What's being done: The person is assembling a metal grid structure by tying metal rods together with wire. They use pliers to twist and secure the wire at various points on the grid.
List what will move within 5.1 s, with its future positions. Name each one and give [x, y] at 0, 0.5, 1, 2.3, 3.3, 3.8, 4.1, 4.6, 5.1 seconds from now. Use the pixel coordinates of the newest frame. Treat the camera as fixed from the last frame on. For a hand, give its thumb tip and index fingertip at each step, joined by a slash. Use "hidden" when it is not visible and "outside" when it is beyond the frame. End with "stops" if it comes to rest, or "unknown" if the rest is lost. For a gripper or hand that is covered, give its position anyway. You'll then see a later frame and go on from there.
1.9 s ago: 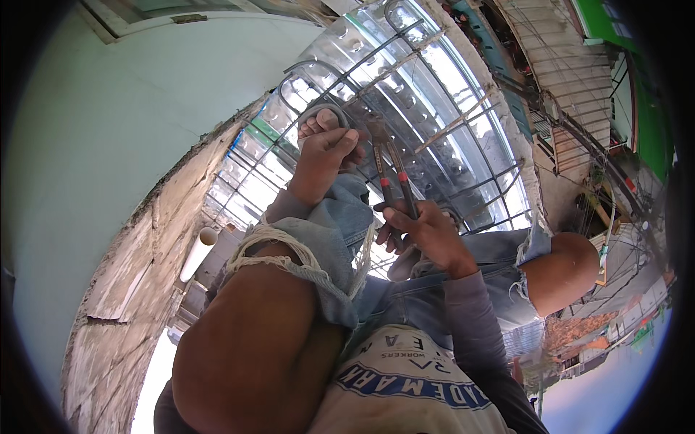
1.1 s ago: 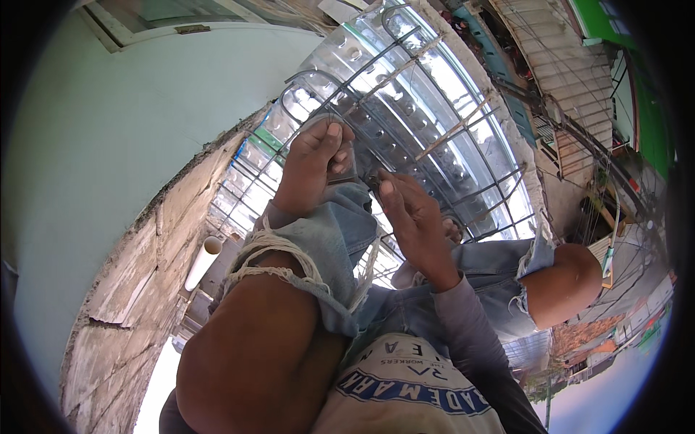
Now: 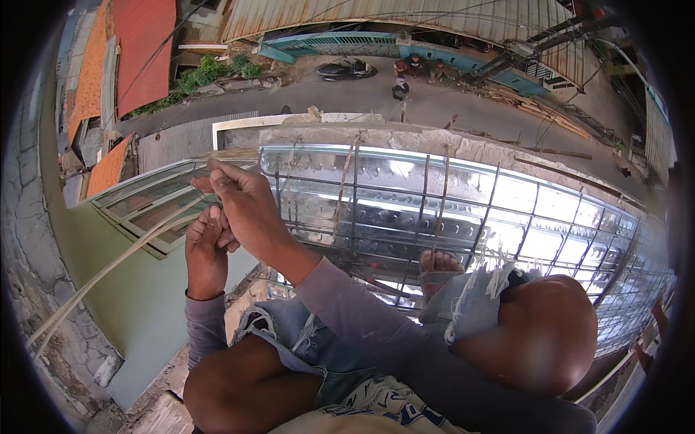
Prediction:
thin dark tie wire: [213, 202] [166, 245] [166, 248] [153, 255] [148, 255] [144, 255] [158, 238] [217, 222] [218, 234]
left hand: [214, 211]/[230, 213] [154, 255]/[170, 238] [159, 227]/[165, 209] [99, 224]/[115, 233] [91, 186]/[106, 191] [92, 216]/[116, 220] [138, 205]/[159, 207] [209, 230]/[220, 244] [213, 233]/[218, 244]
right hand: [217, 170]/[205, 172] [177, 203]/[176, 208] [172, 250]/[174, 234] [164, 288]/[179, 308] [159, 242]/[169, 257] [156, 278]/[164, 296] [181, 244]/[180, 252] [224, 204]/[217, 198] [220, 230]/[228, 228]

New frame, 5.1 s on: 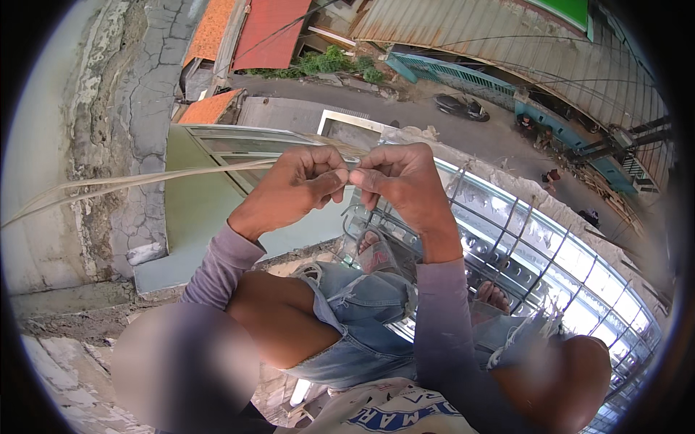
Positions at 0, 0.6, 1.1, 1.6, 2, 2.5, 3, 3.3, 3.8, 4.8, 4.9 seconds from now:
thin dark tie wire: [350, 177] [346, 166] [299, 196] [294, 166] [252, 172] [371, 143] [337, 158] [330, 158] [451, 205] [473, 188] [472, 188]
left hand: [346, 174]/[344, 185] [341, 172]/[333, 182] [309, 151]/[318, 161] [281, 134]/[293, 145] [239, 116]/[253, 129] [357, 98]/[363, 113] [312, 124]/[324, 132] [305, 133]/[317, 139] [396, 210]/[394, 206] [448, 193]/[447, 204] [447, 197]/[446, 207]
right hand: [355, 174]/[358, 177] [355, 161]/[354, 169] [350, 144]/[337, 141] [300, 186]/[303, 199] [266, 187]/[262, 196] [372, 155]/[368, 151] [342, 164]/[344, 162] [341, 161]/[354, 166] [526, 198]/[534, 201] [492, 195]/[493, 196] [486, 195]/[487, 196]

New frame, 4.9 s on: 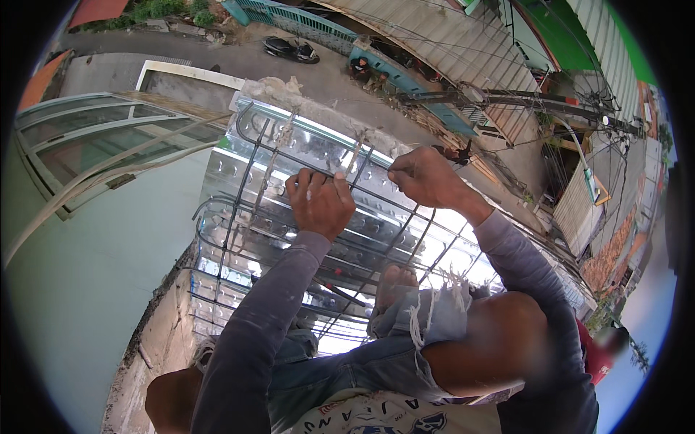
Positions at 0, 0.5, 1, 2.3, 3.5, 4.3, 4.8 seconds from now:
thin dark tie wire: [372, 166] [367, 144] [340, 157] [332, 178] [338, 176] [334, 175] hidden
left hand: [339, 177]/[332, 186] [335, 178]/[332, 186] [323, 176]/[321, 178] [341, 203]/[345, 211] [336, 167]/[328, 184] [331, 174]/[332, 180] [303, 170]/[306, 180]
right hand: [396, 177]/[393, 176] [401, 137]/[397, 134] [345, 137]/[345, 135] [338, 152]/[336, 153] [349, 194]/[345, 186] [342, 179]/[342, 178] [342, 282]/[349, 261]

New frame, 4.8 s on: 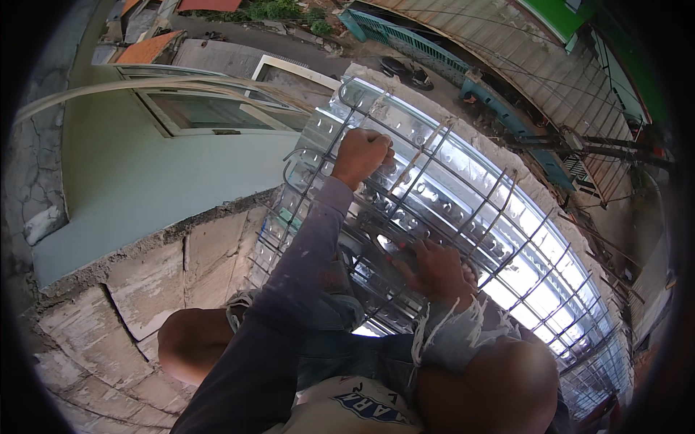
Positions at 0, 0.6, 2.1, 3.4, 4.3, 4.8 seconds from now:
pincer pliers with red and black handles: [386, 245] hidden [434, 118] [444, 198] [436, 179] [430, 153]
thin dark tie wire: hidden hidden [435, 163] [431, 169] [430, 161] [422, 152]
left hand: [389, 137]/[392, 149] [411, 143]/[410, 153] [404, 157]/[394, 143] [423, 147]/[417, 174] [422, 145]/[421, 171] [411, 140]/[416, 161]
right hand: [402, 258]/[416, 240] [395, 265]/[396, 253] [521, 162]/[489, 140] [449, 237]/[448, 234] [454, 208]/[454, 212] [456, 220]/[466, 213]

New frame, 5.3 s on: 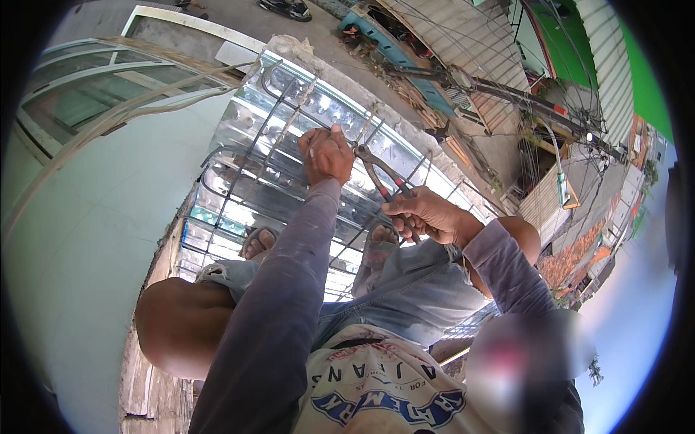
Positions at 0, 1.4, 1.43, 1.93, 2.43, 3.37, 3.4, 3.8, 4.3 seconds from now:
pincer pliers with red and black handles: [386, 182] [382, 183] [382, 184] [382, 180] [386, 163] [378, 191] [379, 191] [387, 172] [389, 170]
right hand: [390, 210]/[400, 217] [386, 186]/[385, 202] [385, 186]/[385, 202] [388, 208]/[397, 204] [412, 182]/[415, 180] [378, 220]/[385, 217] [382, 219]/[388, 215] [398, 201]/[408, 210] [399, 198]/[412, 188]

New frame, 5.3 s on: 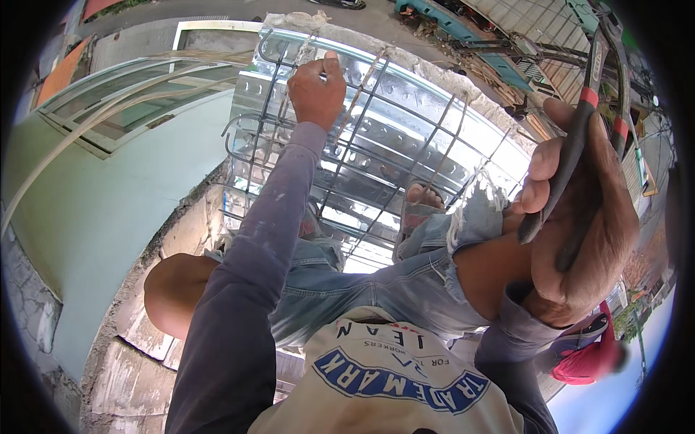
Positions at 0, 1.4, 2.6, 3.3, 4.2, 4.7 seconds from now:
pincer pliers with red and black handles: [603, 109] [484, 117] [493, 127] [434, 160] [432, 214] [408, 280]
left hand: [335, 62]/[336, 73] [393, 9]/[449, 15] outside [280, 133]/[286, 126] [390, 75]/[375, 44] [385, 73]/[377, 55]
right hand: [603, 131]/[544, 100] [495, 163]/[488, 176] [501, 202]/[449, 132] [443, 189]/[443, 193] [427, 247]/[430, 241] [395, 308]/[400, 298]

